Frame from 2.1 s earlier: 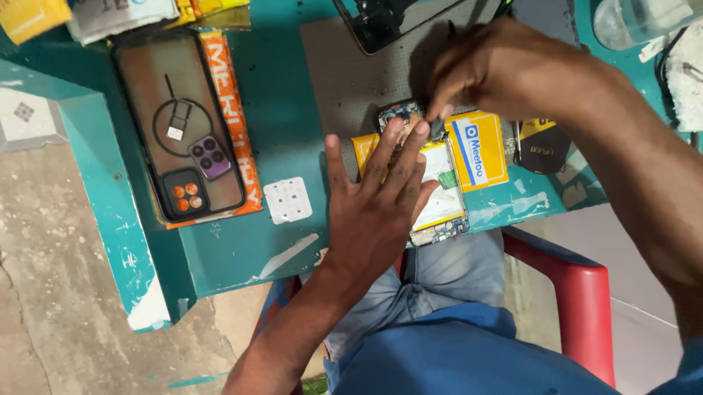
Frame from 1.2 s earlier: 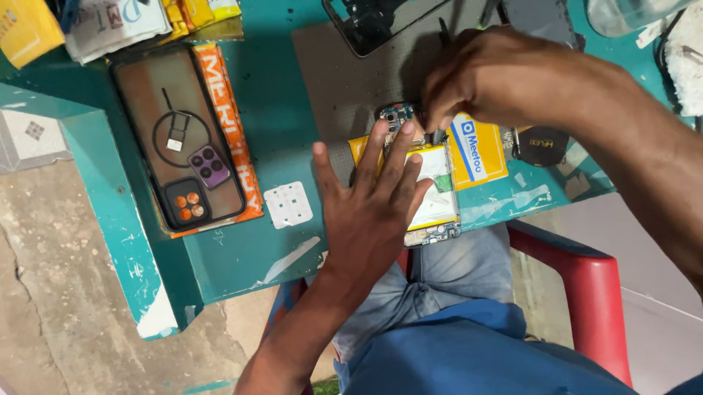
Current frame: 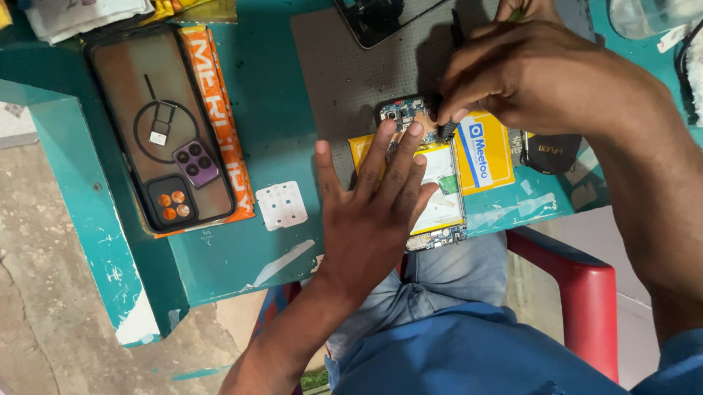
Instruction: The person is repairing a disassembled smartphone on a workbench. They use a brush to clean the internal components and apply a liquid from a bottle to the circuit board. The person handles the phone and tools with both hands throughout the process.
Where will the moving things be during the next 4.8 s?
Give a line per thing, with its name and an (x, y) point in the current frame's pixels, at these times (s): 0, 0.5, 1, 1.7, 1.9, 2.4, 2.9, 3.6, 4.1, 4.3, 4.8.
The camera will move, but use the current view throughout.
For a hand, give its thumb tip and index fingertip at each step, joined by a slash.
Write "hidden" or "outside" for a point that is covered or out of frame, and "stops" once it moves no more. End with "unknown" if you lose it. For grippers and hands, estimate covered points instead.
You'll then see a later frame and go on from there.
green and black cleaning brush: (484, 63) (484, 65) (485, 63) (535, 93) (529, 93) (531, 82) (536, 108) (509, 100) stops
left hand: (434, 193)/(418, 161) (435, 190)/(419, 161) (432, 196)/(416, 163) (432, 191)/(419, 147) (433, 190)/(418, 146) (432, 191)/(413, 151) (451, 215)/(408, 164) (446, 216)/(387, 152) (439, 227)/(380, 157) (443, 230)/(382, 153) (449, 226)/(390, 159)
right hand: (466, 124)/(443, 121) (461, 127)/(433, 130) (465, 126)/(437, 130) (471, 135)/(440, 125) (466, 132)/(437, 127) (461, 126)/(434, 119) (523, 101)/(534, 63) (443, 179)/(460, 126) (445, 190)/(457, 151) (451, 185)/(457, 153) (451, 181)/(460, 152)

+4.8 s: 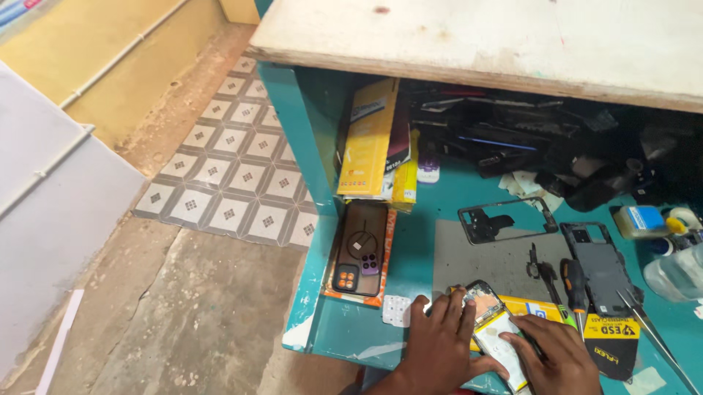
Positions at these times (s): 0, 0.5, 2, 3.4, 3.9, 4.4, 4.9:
disassembled smartphone with exposed battery: (497, 335) (498, 338) (496, 328) (493, 323) (497, 321) stops
left hand: (502, 372)/(467, 304) (509, 379)/(464, 312) (506, 368)/(459, 310) (466, 326)/(465, 309) (496, 351)/(459, 301) (495, 348)/(463, 302) (492, 353)/(465, 303)
right hand: (509, 342)/(518, 322) (509, 343)/(518, 323) (517, 349)/(521, 321) (510, 335)/(519, 316) (519, 327)/(528, 310) (518, 324)/(507, 300) (495, 326)/(476, 293)

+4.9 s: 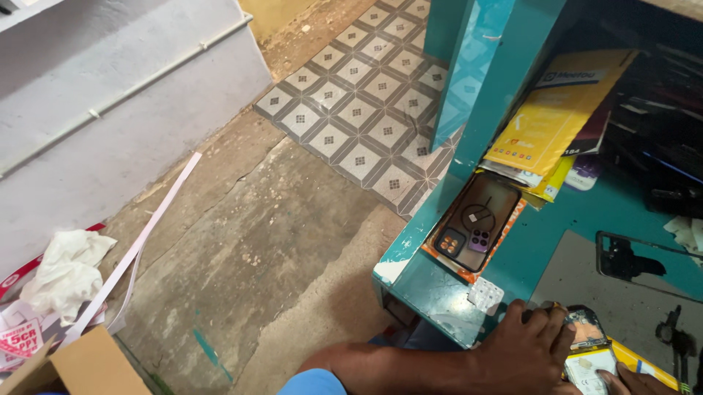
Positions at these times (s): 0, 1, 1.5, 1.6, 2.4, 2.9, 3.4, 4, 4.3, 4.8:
disassembled smartphone with exposed battery: (589, 359) (579, 359) (578, 367) (579, 366) (589, 378) (585, 376) (585, 377) (594, 366) (592, 360) (593, 356)
left hand: (573, 387)/(561, 325) (280, 154)/(298, 138) (314, 210)/(307, 151) (380, 274)/(381, 197) outside/(590, 358) outside/(586, 358) outside/(585, 356) outside/(582, 349) outside/(580, 344) outside/(582, 342)
right hand: (571, 362)/(563, 321) (598, 376)/(615, 363) (596, 376)/(612, 369) (597, 377)/(612, 369) (597, 388)/(614, 376) (590, 386)/(607, 378) (593, 386)/(611, 377) (640, 383)/(642, 366) (650, 385)/(648, 359) (609, 351)/(620, 335)

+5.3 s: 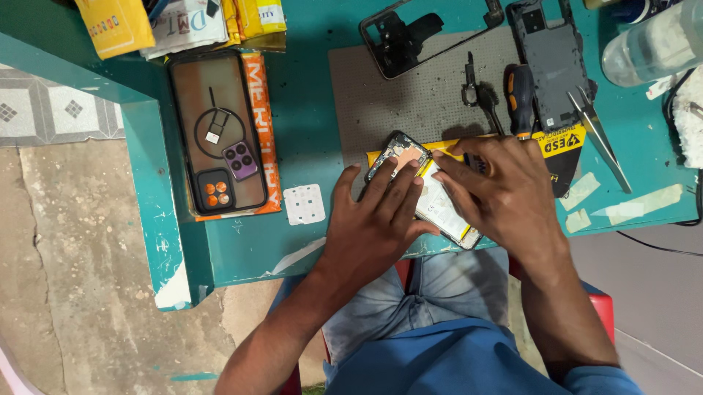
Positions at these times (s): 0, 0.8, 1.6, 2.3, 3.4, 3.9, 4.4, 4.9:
disassembled smartphone with exposed battery: (429, 191) (434, 186) (436, 186) (435, 185) (434, 187) (423, 189) (423, 181) (425, 176)
left hand: (438, 234)/(414, 181) (438, 229)/(414, 176) (439, 225)/(414, 174) (437, 224)/(413, 174) (432, 228)/(410, 176) (454, 246)/(459, 184) (459, 238)/(458, 168) (459, 224)/(458, 159)
right hand: (440, 184)/(438, 160) (478, 247)/(473, 182) (495, 262)/(496, 198) (482, 263)/(493, 204) (463, 256)/(543, 188) (460, 255)/(521, 188) (472, 236)/(494, 180) (478, 220)/(491, 164)

